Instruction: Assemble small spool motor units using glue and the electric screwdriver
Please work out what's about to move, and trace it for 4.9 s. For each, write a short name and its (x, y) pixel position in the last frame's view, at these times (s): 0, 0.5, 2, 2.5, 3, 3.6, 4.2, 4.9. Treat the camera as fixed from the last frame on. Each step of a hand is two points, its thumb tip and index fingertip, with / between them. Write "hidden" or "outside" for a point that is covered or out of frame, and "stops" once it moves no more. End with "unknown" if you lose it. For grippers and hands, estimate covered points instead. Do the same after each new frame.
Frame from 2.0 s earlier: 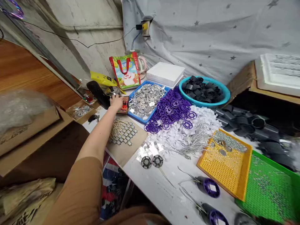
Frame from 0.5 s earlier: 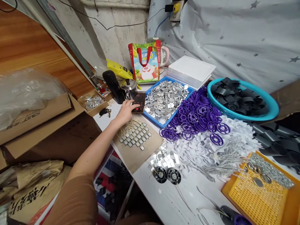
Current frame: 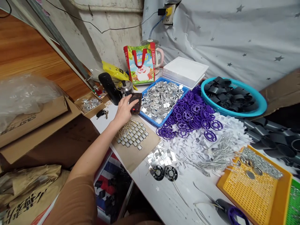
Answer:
left hand: (129, 108)/(137, 101) (167, 184)/(185, 187) outside/(248, 212) outside (238, 219)/(245, 221) outside outside outside

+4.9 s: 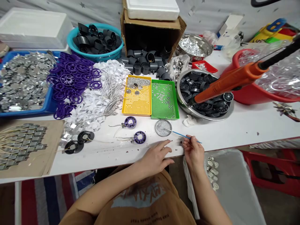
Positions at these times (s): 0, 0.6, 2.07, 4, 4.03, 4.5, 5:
thin blue glue brush: (184, 136) (180, 131) (155, 133) hidden hidden (139, 138) (157, 133)
left hand: (172, 160)/(170, 152) (142, 138)/(140, 132) (134, 141)/(135, 136) outside outside (72, 141)/(58, 124) (144, 142)/(141, 132)
right hand: (193, 136)/(188, 136) (193, 131)/(187, 132) (168, 133)/(164, 133) unknown

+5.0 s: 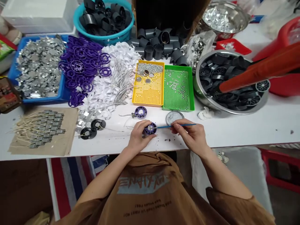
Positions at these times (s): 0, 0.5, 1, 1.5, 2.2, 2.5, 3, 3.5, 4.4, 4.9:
thin blue glue brush: (175, 126) (175, 125) (160, 125) (166, 124) (177, 123) (182, 123) (199, 131) (180, 133) (179, 132) (175, 136)
right hand: (175, 126)/(172, 127) (174, 124)/(171, 127) (157, 126)/(158, 129) (152, 127)/(151, 129) (154, 126)/(154, 127) (181, 122)/(178, 125) (206, 131)/(201, 130) (179, 134)/(175, 133) (178, 132)/(174, 133) (175, 136)/(171, 136)

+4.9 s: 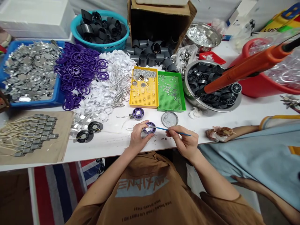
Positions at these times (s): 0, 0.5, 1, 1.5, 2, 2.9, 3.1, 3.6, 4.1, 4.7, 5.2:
thin blue glue brush: (172, 131) (170, 135) (171, 135) (169, 131) (196, 123) (185, 126) (185, 126) (185, 126) (185, 126) (189, 126) (192, 127)
purple-capped spool motor unit: (150, 128) (150, 128) (150, 128) (150, 128) (149, 128) (150, 129) (149, 128) (148, 129) (147, 128) (144, 127) (137, 128)
left hand: (154, 133)/(148, 127) (153, 133)/(148, 128) (154, 133)/(148, 127) (154, 133)/(149, 127) (153, 133)/(148, 125) (155, 133)/(152, 121) (154, 133)/(151, 121) (154, 134)/(151, 122) (150, 133)/(149, 121) (145, 134)/(146, 128) (171, 146)/(171, 139)
right hand: (172, 132)/(168, 131) (169, 134)/(166, 135) (172, 135)/(167, 136) (169, 131)/(165, 132) (196, 123)/(191, 121) (151, 128)/(155, 123) (151, 126)/(155, 123) (150, 126)/(155, 124) (170, 132)/(170, 130) (195, 131)/(192, 127) (197, 131)/(194, 127)

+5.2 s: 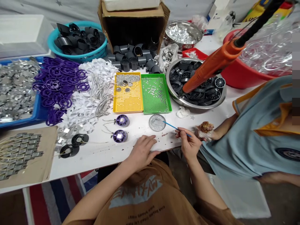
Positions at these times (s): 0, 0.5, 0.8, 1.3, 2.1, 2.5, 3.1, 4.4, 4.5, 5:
thin blue glue brush: (176, 128) (178, 129) (176, 129) (177, 129) (175, 127) (174, 125) (159, 129) (143, 126) (145, 122) (150, 123)
purple-capped spool motor unit: (120, 136) (120, 136) (109, 135) (104, 134) stops
purple-capped spool motor unit: (122, 121) (122, 121) (122, 121) (124, 121) (138, 128) stops
left hand: (157, 151)/(157, 143) (155, 145)/(154, 138) (135, 138)/(135, 135) (126, 126)/(125, 112) (154, 149)/(151, 142) (146, 139)/(143, 134) (133, 131)/(135, 127) (140, 135)/(136, 129) stops
right hand: (181, 132)/(179, 128) (187, 135)/(184, 132) (188, 131)/(185, 130) (189, 129)/(184, 130) (187, 125)/(182, 127) (187, 126)/(182, 127) (169, 128)/(165, 127) (144, 124)/(145, 127) (145, 120)/(146, 123) (154, 120)/(154, 122)

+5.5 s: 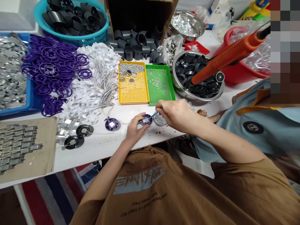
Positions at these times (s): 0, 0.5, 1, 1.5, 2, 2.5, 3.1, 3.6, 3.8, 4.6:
thin blue glue brush: (155, 114) hidden hidden hidden (150, 110) hidden hidden hidden hidden (172, 110)
right hand: (158, 110)/(157, 113) (144, 113)/(145, 115) (150, 115)/(144, 115) (146, 116)/(146, 120) (148, 109)/(149, 113) (149, 114)/(147, 115) (153, 116)/(150, 119) (149, 113)/(149, 115) (146, 111)/(146, 112) (177, 107)/(174, 110)

